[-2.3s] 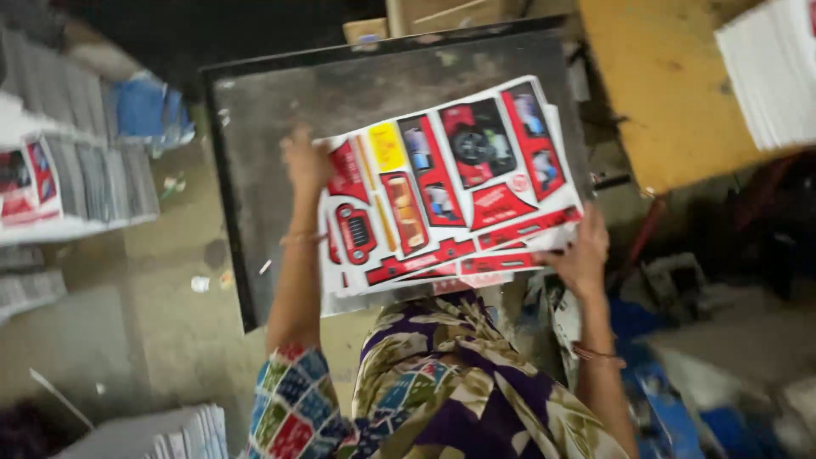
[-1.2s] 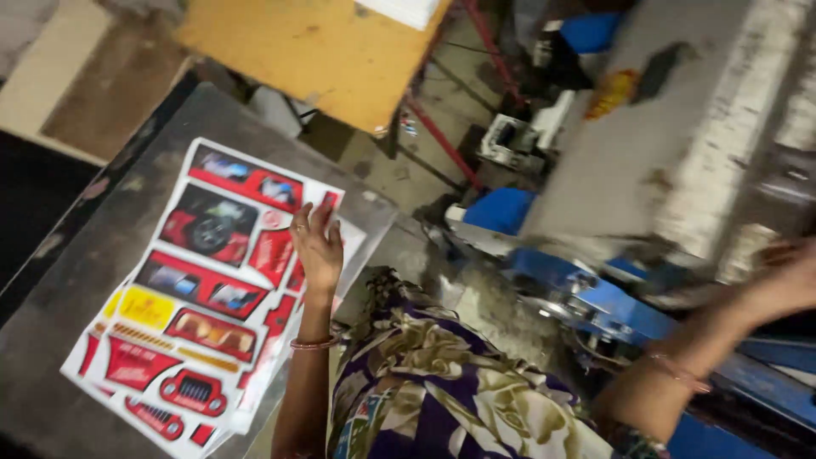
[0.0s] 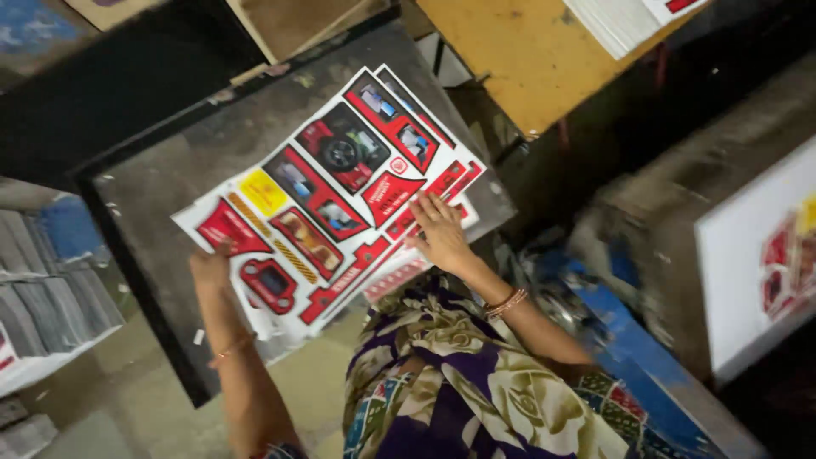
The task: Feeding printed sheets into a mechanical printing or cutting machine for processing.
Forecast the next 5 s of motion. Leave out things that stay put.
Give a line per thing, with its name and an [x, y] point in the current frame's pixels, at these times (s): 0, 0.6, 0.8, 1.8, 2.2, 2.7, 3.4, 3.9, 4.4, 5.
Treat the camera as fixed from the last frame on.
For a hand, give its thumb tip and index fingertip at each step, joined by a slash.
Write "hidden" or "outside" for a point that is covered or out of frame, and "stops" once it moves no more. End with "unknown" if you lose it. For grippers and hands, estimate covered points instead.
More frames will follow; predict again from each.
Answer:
red car sticker sheet: [329, 204] [308, 211] [313, 211] [394, 223] [394, 223] hidden hidden hidden hidden hidden
red car sticker sheet: [793, 261] hidden hidden [809, 224] [546, 217] [291, 270] [335, 251] [583, 305] [583, 305] hidden
red car sticker sheet: hidden hidden hidden hidden outside hidden hidden hidden [695, 216] [323, 263]
left hand: [227, 240]/[221, 244] [190, 191]/[188, 187] [190, 186]/[185, 183] [624, 247]/[618, 229] [375, 213]/[370, 220] [179, 264]/[155, 255] [233, 211]/[215, 201] [513, 251]/[519, 233] [528, 248]/[529, 242] [190, 261]/[170, 270]
right hand: [411, 233]/[418, 199] [434, 262]/[435, 206] [434, 235]/[448, 197] [705, 229]/[728, 235] [561, 265]/[560, 247] [432, 286]/[438, 221] [502, 278]/[517, 257] outside [584, 293]/[596, 269] [401, 271]/[404, 233]

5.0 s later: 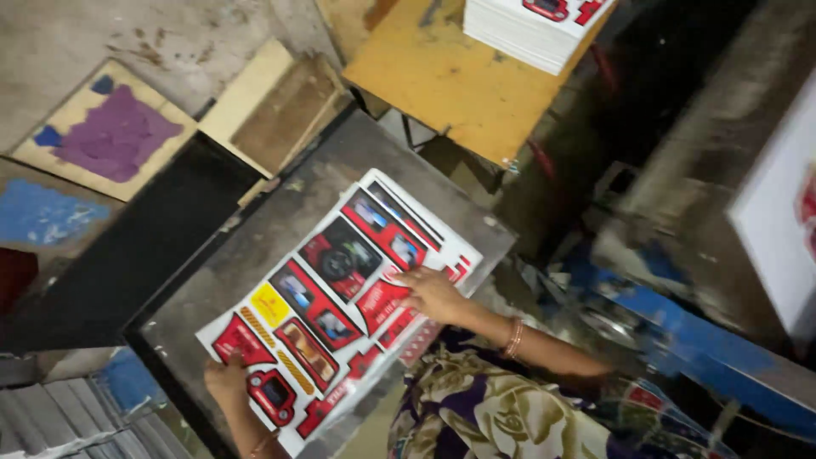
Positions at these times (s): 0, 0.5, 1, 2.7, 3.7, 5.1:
red car sticker sheet: [329, 312] [326, 289] [344, 280] hidden hidden hidden
red car sticker sheet: [807, 210] hidden hidden [301, 280] [341, 235] hidden
left hand: [235, 347]/[222, 359] [230, 309]/[231, 304] [285, 267]/[273, 258] [204, 302]/[170, 296] [397, 226]/[386, 213] [228, 326]/[202, 319]
right hand: [404, 303]/[398, 270] [447, 269]/[434, 228] [523, 275]/[524, 264] [414, 291]/[389, 231] outside [444, 298]/[422, 226]

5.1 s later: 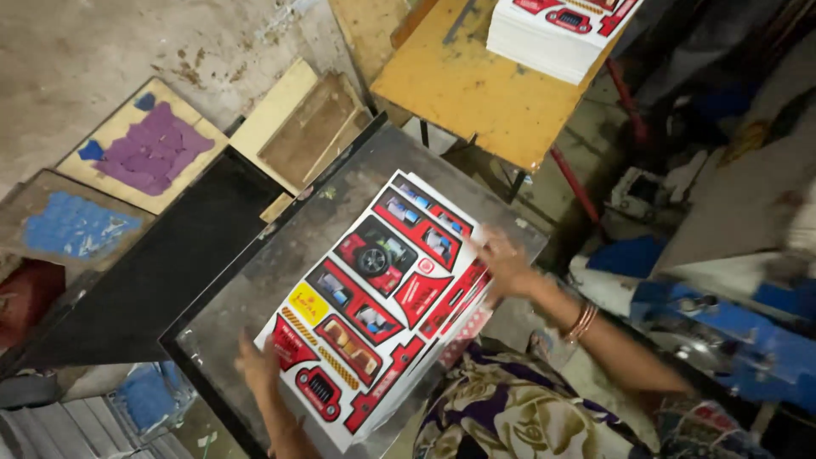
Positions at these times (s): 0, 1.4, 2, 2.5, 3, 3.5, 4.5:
red car sticker sheet: [372, 303] [485, 307] hidden hidden hidden hidden hidden
red car sticker sheet: hidden outside [504, 345] [448, 385] [454, 369] [460, 404] hidden
red car sticker sheet: hidden hidden outside hidden hidden hidden [479, 400]
left hand: [272, 335]/[247, 329] [681, 269]/[670, 246] [404, 359]/[402, 357] [342, 376]/[326, 371] [344, 378]/[337, 362] [547, 348]/[545, 336] [400, 454]/[389, 444]
right hand: [488, 306]/[464, 237] outside [604, 341]/[595, 322] [573, 379]/[558, 317] [582, 360]/[576, 323] outside [626, 423]/[615, 402]

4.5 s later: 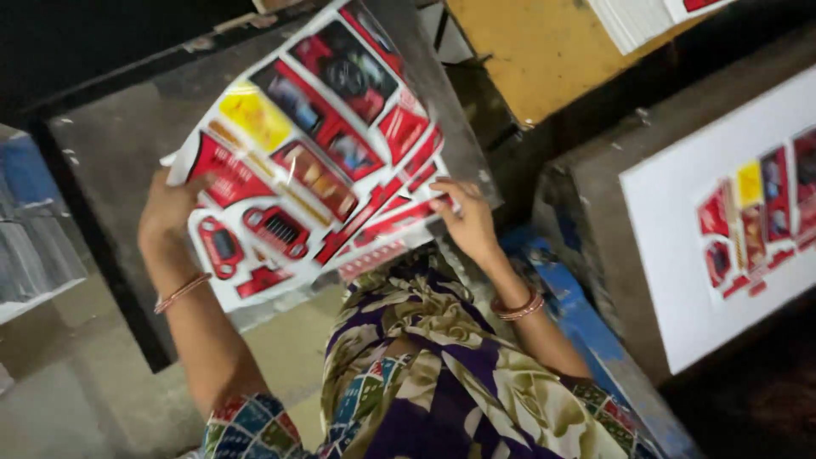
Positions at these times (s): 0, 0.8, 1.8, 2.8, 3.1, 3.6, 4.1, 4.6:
red car sticker sheet: [312, 140] [263, 175] [319, 175] hidden hidden hidden hidden hidden
red car sticker sheet: [765, 210] hidden [784, 307] [253, 233] [258, 233] [267, 234] [251, 240] [241, 242]
left hand: [220, 176]/[215, 167] [141, 162]/[147, 155] [434, 224]/[448, 205] [133, 267]/[96, 263] [150, 210]/[132, 204] [145, 208]/[149, 197] [150, 211]/[141, 203] [151, 212]/[143, 201]
right hand: [432, 205]/[433, 186] [398, 225]/[414, 173] [733, 307]/[749, 310] [418, 195]/[422, 178] [406, 270]/[412, 219] [414, 263]/[427, 218] [404, 267]/[423, 234] [210, 280]/[210, 224]

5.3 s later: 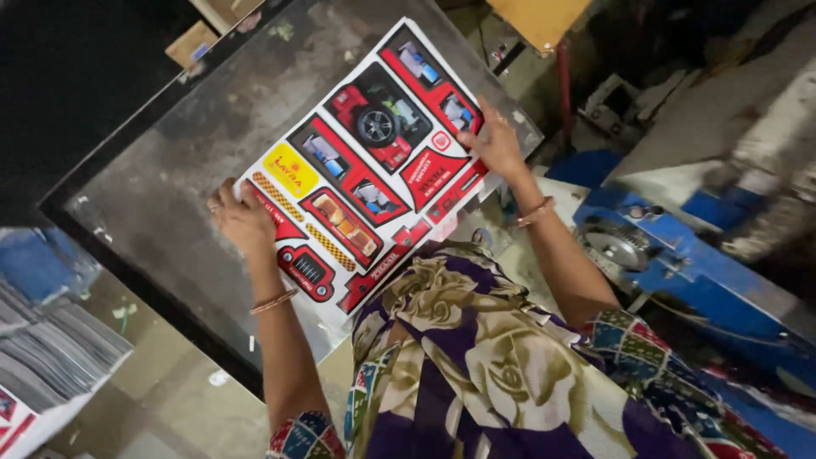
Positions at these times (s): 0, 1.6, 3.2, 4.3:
red car sticker sheet: [370, 172] [498, 152] hidden hidden
red car sticker sheet: hidden outside [401, 146] [401, 146]
left hand: [243, 186]/[227, 180] [622, 165]/[622, 150] [334, 120]/[322, 108] [460, 121]/[450, 118]
right hand: [463, 141]/[485, 99] [750, 122]/[800, 124] [557, 169]/[570, 141] [592, 160]/[613, 122]

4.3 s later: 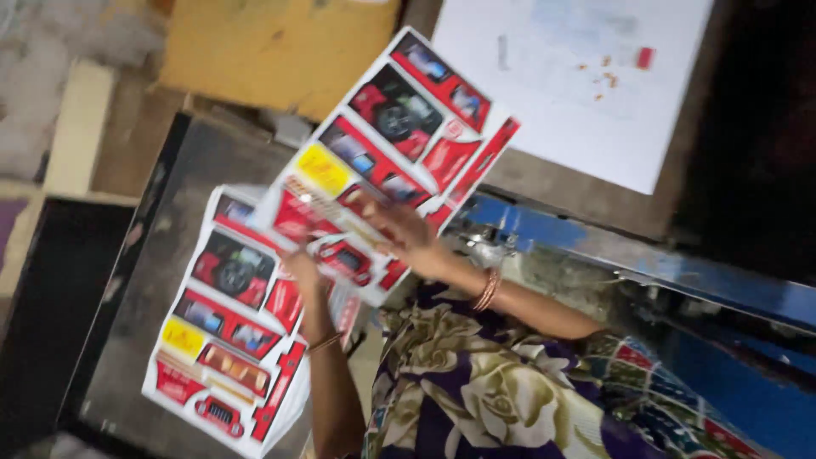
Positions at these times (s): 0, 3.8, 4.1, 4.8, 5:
red car sticker sheet: [385, 166] [262, 317] [258, 315] [249, 310] [249, 310]
red car sticker sheet: hidden hidden hidden [491, 91] [366, 165]
left hand: [303, 241]/[296, 242] [170, 386]/[164, 381] unknown
right hand: [383, 249]/[377, 212] [363, 271]/[368, 248] [528, 218]/[529, 215] [436, 191]/[447, 152] [376, 242]/[371, 210]

